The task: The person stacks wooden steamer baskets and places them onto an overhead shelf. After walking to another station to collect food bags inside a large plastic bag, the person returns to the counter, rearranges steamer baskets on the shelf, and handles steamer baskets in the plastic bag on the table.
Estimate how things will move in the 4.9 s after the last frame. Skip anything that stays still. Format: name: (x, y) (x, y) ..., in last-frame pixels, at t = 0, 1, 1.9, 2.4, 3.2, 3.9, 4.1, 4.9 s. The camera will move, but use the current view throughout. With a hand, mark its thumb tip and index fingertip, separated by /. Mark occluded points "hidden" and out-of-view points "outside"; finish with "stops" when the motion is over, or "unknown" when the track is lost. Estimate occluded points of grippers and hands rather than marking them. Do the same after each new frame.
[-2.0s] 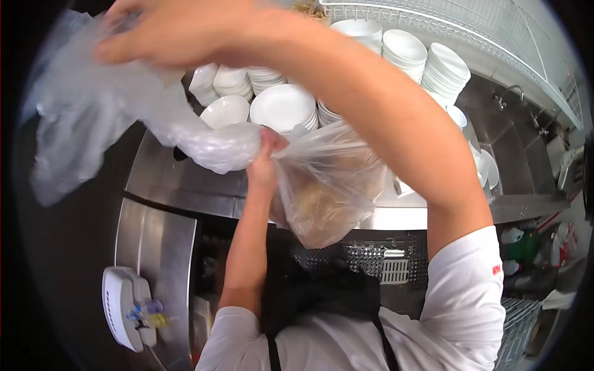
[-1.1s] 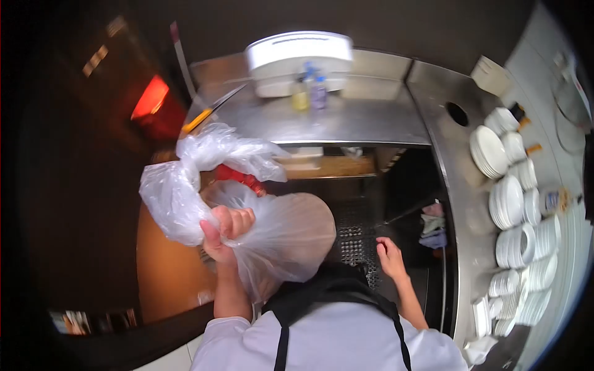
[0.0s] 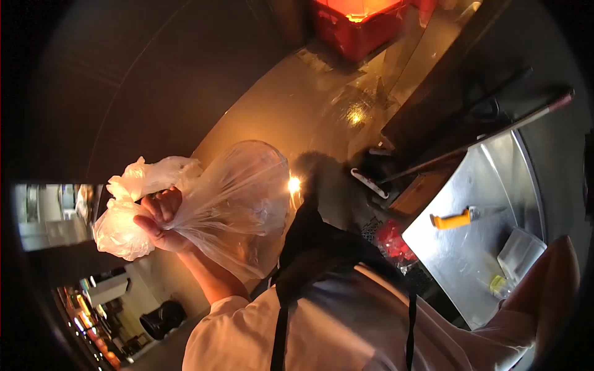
large clear plastic bag: (213, 209) outside outside outside outside outside outside outside
left hand: (133, 220)/(160, 222) outside outside outside outside outside outside outside
right hand: (494, 200)/(492, 150) outside unknown

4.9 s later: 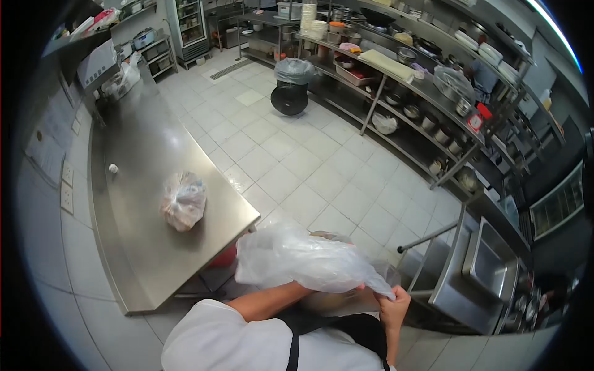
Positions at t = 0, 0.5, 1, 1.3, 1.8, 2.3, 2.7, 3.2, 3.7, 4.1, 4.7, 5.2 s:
large clear plastic bag: (311, 264) (316, 162) (271, 98) (248, 84) (228, 60) (218, 52) (220, 35) (229, 18) outside outside (256, 2) outside
left hand: (363, 290)/(359, 278) (349, 151)/(342, 153) (278, 83)/(284, 86) (250, 68)/(251, 73) (219, 47)/(219, 54) (214, 41)/(212, 50) (216, 27)/(216, 33) (228, 12)/(228, 16) outside outside stops
right hand: (375, 290)/(385, 300) (360, 172)/(370, 176) (344, 112)/(348, 109) (361, 172)/(363, 180) (319, 100)/(320, 104) (300, 77)/(303, 80) (276, 71)/(278, 75) (272, 28)/(273, 30) (269, 29)/(269, 29) (261, 6)/(263, 6) (265, 5)/(265, 5) outside

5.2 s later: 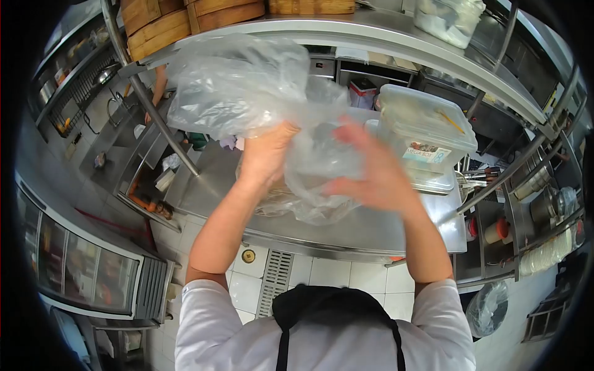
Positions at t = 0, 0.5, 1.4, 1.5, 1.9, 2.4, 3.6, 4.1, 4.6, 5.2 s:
large clear plastic bag: (283, 125) (295, 138) (309, 177) (310, 179) (302, 154) (286, 164) (298, 159) stops
light bamboo steamer basket: hidden outside outside outside outside hidden outside outside (384, 1) (386, 14)
left hand: (303, 115)/(299, 107) (259, 150)/(285, 147) (265, 146)/(273, 141) (245, 146)/(257, 140) (220, 134)/(253, 121) (171, 172)/(188, 174) (209, 5)/outside (237, 22)/outside unknown
right hand: (330, 167)/(338, 129) (313, 150)/(318, 124) (349, 125)/(341, 118) (361, 130)/(356, 124) (371, 146)/(386, 114) (395, 183)/(396, 170) outside unknown

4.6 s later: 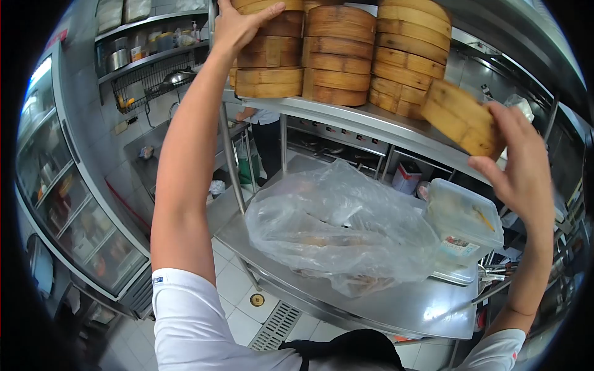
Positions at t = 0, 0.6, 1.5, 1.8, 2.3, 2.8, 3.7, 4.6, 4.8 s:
light bamboo steamer basket: (461, 118) (458, 123) (536, 171) stops
light bamboo steamer basket: (269, 5) outside (441, 128) (466, 132) (493, 143) (487, 136) (481, 137) stops
tall stack of light bamboo steamers: (408, 58) (408, 58) (408, 58) (417, 56) (415, 59) (444, 67) (437, 64) stops
dark brown bamboo steamer basket: (277, 25) (277, 25) (277, 25) (277, 25) (277, 25) (277, 25) (277, 25) (288, 19) (285, 6)
brown bamboo steamer basket: (270, 52) (270, 52) (270, 52) (270, 52) (270, 52) (270, 52) (270, 52) (289, 51) (285, 37)
light bamboo steamer basket: (269, 82) (269, 82) (269, 82) (269, 82) (269, 82) (269, 82) (269, 82) (295, 86) (292, 86)
left hand: (276, 8)/outside outside (456, 153)/(416, 88) (448, 92)/(392, 49) (421, 94)/(391, 51) (429, 96)/(416, 60) (325, 59)/(293, 31) (296, 83)/(257, 50) (285, 48)/(251, 31)
right hand: (476, 160)/(489, 107) (464, 154)/(472, 109) (492, 136)/(498, 106) (478, 162)/(484, 125) (498, 173)/(507, 135) (489, 159)/(499, 129) (404, 104)/(416, 92) (270, 48)/(331, 11) (264, 28)/outside

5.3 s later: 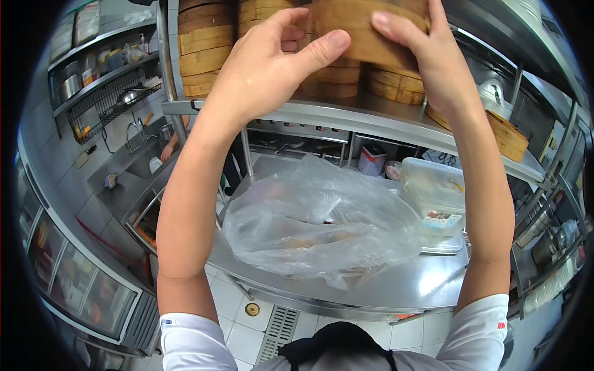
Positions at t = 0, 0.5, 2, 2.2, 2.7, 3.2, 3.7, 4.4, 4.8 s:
light bamboo steamer basket: (509, 137) (509, 137) (509, 137) (509, 137) (509, 137) (509, 137) (507, 123) (214, 18) (222, 30)
light bamboo steamer basket: (441, 116) (441, 116) (451, 112) (451, 104) (227, 50) (242, 54) (231, 55) (239, 54) (237, 57)
dark brown bamboo steamer basket: (369, 9) (397, 59) (330, 9) stops
brown bamboo steamer basket: (368, 42) (385, 99) (380, 92) stops
light bamboo steamer basket: (253, 86) (249, 85) (249, 85) (249, 85) (247, 86) (246, 87) (242, 83) (239, 85) (236, 87)
left hand: (335, 40)/(301, 13) (388, 102)/(345, 60) (404, 122)/(351, 68) (358, 107)/(290, 59) (270, 80)/(197, 74) (258, 77)/(198, 71) (241, 74)/(200, 65) (251, 79)/(192, 71) (252, 78)/(193, 71)
right hand: (375, 10)/outside (404, 61)/(423, 36) (463, 123)/(468, 103) (459, 112)/(464, 92) (222, 51)/(233, 31) (333, 7)/outside (517, 121)/(515, 115) (205, 18)/(218, 1) (203, 26)/(212, 18)

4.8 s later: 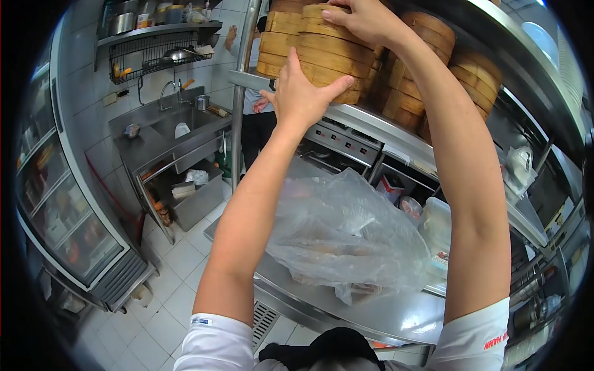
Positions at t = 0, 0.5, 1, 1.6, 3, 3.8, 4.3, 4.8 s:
large clear plastic bag: (345, 234) (345, 234) (345, 234) (341, 235) (334, 264) stops
light bamboo steamer basket: (329, 83) (329, 84) (316, 80) hidden hidden hidden hidden hidden
slatted bamboo steamer basket: hidden hidden hidden hidden (341, 258) (409, 308) (434, 316) (434, 322)
slatted bamboo steamer basket: hidden hidden hidden hidden (387, 291) (462, 288) (458, 328) (442, 310)
left hand: (350, 82)/(288, 51) (348, 51)/(289, 22) (335, 38)/(298, 25) (365, 277)/(373, 249) (331, 265)/(328, 251) (392, 334)/(401, 321) (419, 338)/(429, 325) (435, 308)/(428, 300)
right hand: (324, 13)/(329, 10) (380, 24)/(372, 42) (355, 45)/(363, 56) (402, 306)/(406, 283) (393, 301)/(403, 283) (470, 302)/(465, 293) (467, 337)/(460, 332) (455, 314)/(449, 312)

